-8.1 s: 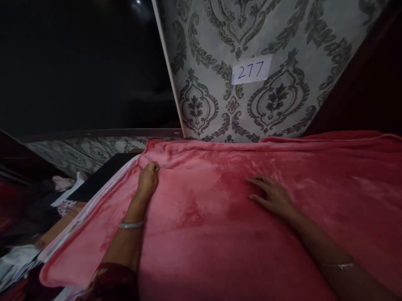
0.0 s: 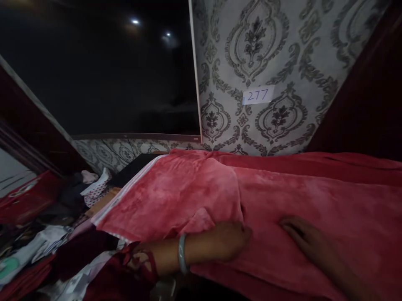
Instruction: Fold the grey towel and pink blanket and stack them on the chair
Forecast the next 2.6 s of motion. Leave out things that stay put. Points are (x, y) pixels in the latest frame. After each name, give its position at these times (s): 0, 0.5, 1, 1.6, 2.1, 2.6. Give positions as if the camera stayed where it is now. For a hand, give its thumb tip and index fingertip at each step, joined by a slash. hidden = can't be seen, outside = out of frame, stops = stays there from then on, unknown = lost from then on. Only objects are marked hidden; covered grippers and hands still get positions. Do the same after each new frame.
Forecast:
pink fleece blanket: (276, 213) (273, 217) (272, 219) (272, 221) (270, 215) (273, 223)
left hand: (242, 243)/(248, 241) (152, 166)/(150, 160) unknown
right hand: (285, 226)/(278, 224) (286, 225)/(279, 223) (286, 225)/(280, 224) (220, 205)/(218, 205) (213, 194)/(209, 189) (240, 193)/(239, 181)

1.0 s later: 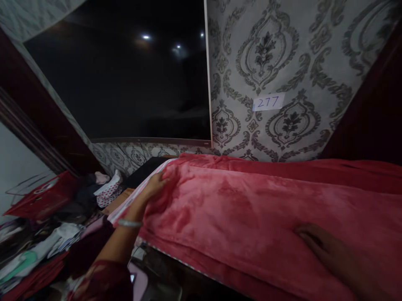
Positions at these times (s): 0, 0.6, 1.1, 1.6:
right hand: (302, 232)/(296, 231) (232, 207)/(230, 207) (225, 197)/(220, 191) (253, 196)/(251, 185)

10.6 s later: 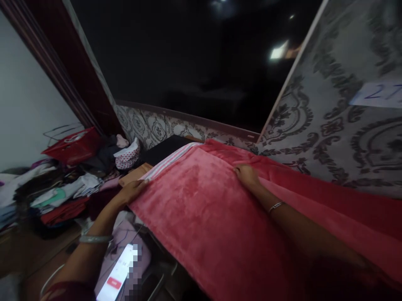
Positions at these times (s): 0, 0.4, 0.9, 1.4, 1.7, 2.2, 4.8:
pink fleece blanket: (276, 242) (269, 235) (261, 230) (257, 221) (252, 217) (240, 210) (252, 217)
left hand: (153, 180)/(150, 185) (154, 185)/(151, 190) (153, 184)/(152, 190) (150, 187)/(148, 192) (149, 185)/(148, 190) (150, 188)/(150, 192) (149, 191)/(142, 196)
right hand: (237, 167)/(234, 170) (238, 167)/(239, 169) (230, 164)/(230, 167) (218, 156)/(218, 157) (215, 156)/(217, 159) (206, 153)/(208, 153) (205, 157)/(206, 150)

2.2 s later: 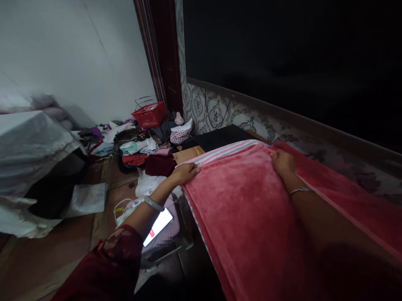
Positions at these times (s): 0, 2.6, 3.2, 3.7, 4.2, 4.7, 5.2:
pink fleece blanket: (308, 251) (328, 274) (295, 234) (287, 244) (357, 300) outside hidden
left hand: (199, 169)/(196, 172) (198, 172)/(190, 173) (185, 156)/(183, 159) (186, 161)/(184, 163) (192, 162)/(186, 164) (201, 164)/(196, 155) (229, 239)/(234, 237)
right hand: (271, 154)/(273, 155) (270, 159)/(273, 151) (263, 133)/(265, 134) (257, 144)/(258, 143) (383, 242)/(369, 221) outside outside

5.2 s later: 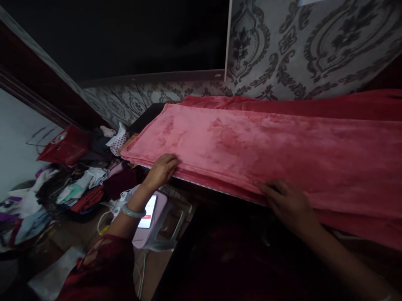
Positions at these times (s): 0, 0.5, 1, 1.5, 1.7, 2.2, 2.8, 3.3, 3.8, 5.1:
pink fleece blanket: (276, 150) (272, 147) (295, 131) (278, 133) (290, 127) (284, 125) (269, 130) (280, 129) (274, 131) (283, 128)
left hand: (177, 166)/(182, 164) (207, 151)/(208, 148) (289, 134)/(291, 123) (290, 134)/(290, 125) (290, 133)/(289, 125) (291, 133)/(288, 124) (290, 133)/(287, 124) (288, 134)/(286, 125) (283, 135)/(282, 126) (278, 137)/(280, 128)
right hand: (267, 190)/(253, 184) (277, 191)/(269, 184) outside outside outside outside outside outside outside outside

